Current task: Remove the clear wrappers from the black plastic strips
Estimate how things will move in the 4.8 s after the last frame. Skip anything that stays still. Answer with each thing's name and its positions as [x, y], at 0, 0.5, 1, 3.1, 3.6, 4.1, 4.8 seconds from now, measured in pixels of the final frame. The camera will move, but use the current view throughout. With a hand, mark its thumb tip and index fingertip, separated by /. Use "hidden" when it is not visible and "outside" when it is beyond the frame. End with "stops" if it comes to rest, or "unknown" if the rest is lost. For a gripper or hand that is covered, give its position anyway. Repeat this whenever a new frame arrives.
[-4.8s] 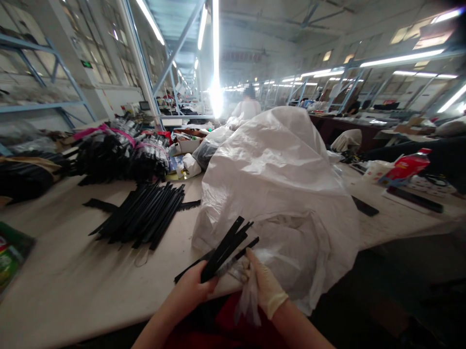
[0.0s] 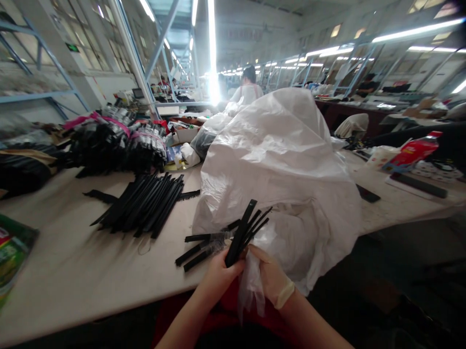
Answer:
bunch of black plastic strips: [240, 239] [230, 231] [226, 219] [232, 278] [230, 260] [211, 253] [225, 227]
bunch of clear plastic wrappers: [244, 287] [241, 288] [245, 281] hidden [241, 302] [256, 282] [248, 271]
black strip in clear wrapper: hidden hidden hidden [250, 276] [250, 250] [237, 257] hidden
left hand: [243, 263]/[245, 257] [230, 253]/[231, 255] [228, 242]/[226, 246] [216, 296]/[222, 288] [227, 279]/[228, 266] [221, 272]/[223, 270] [216, 240]/[215, 240]

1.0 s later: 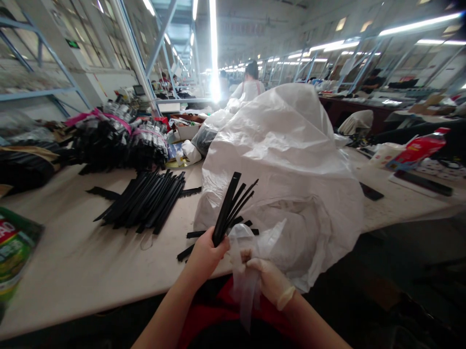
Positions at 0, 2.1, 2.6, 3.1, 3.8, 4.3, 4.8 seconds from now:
bunch of black plastic strips: [226, 215] [232, 273] [230, 255] [212, 249] [226, 224] [231, 234] [227, 251]
bunch of clear plastic wrappers: [245, 276] hidden [241, 296] [256, 277] [248, 267] [249, 271] [251, 271]
black strip in clear wrapper: hidden [250, 272] [251, 246] [237, 253] hidden hidden hidden
left hand: [228, 239]/[226, 242] [216, 291]/[223, 283] [227, 274]/[228, 262] [222, 267]/[223, 266] [217, 236]/[215, 237] [226, 257]/[226, 258] [232, 279]/[229, 277]

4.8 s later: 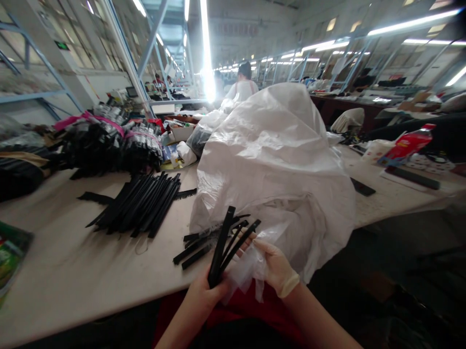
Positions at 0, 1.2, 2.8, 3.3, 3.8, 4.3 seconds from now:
bunch of black plastic strips: [224, 252] [224, 235] [204, 255] [203, 253] [218, 241] [214, 228]
bunch of clear plastic wrappers: [248, 271] [239, 295] hidden [246, 275] [235, 284] [252, 269]
black strip in clear wrapper: hidden [239, 221] [230, 248] [229, 251] [234, 242] hidden
left hand: [230, 280]/[226, 278] [227, 254]/[226, 255] [212, 272]/[211, 267] [214, 267]/[214, 265] [214, 256]/[216, 256] [208, 237]/[209, 235]
right hand: [253, 240]/[248, 231] [232, 253]/[234, 264] unknown

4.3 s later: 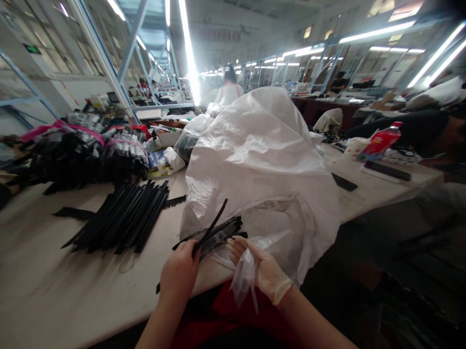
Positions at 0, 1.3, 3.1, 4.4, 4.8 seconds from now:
bunch of black plastic strips: [205, 238] [244, 296] [208, 260] [213, 253] [217, 261]
bunch of clear plastic wrappers: [245, 277] [241, 319] hidden [248, 279] [247, 281]
left hand: [198, 247]/[200, 245] [227, 287]/[236, 282] [210, 277]/[214, 273] [224, 275]/[221, 284] [230, 287]/[224, 294]
right hand: [246, 242]/[239, 239] [229, 264]/[229, 270] unknown

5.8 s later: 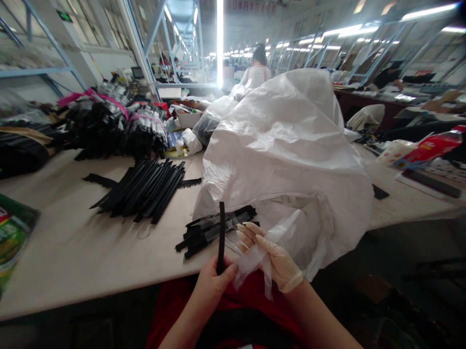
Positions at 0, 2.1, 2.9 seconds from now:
bunch of black plastic strips: [221, 240] [239, 267] [235, 249]
bunch of clear plastic wrappers: [254, 266] [264, 264] [251, 273]
left hand: [239, 267]/[231, 271] [234, 284]/[233, 304] [222, 263]/[226, 267]
right hand: [256, 237]/[250, 224] [252, 242]/[250, 250] [247, 234]/[242, 237]

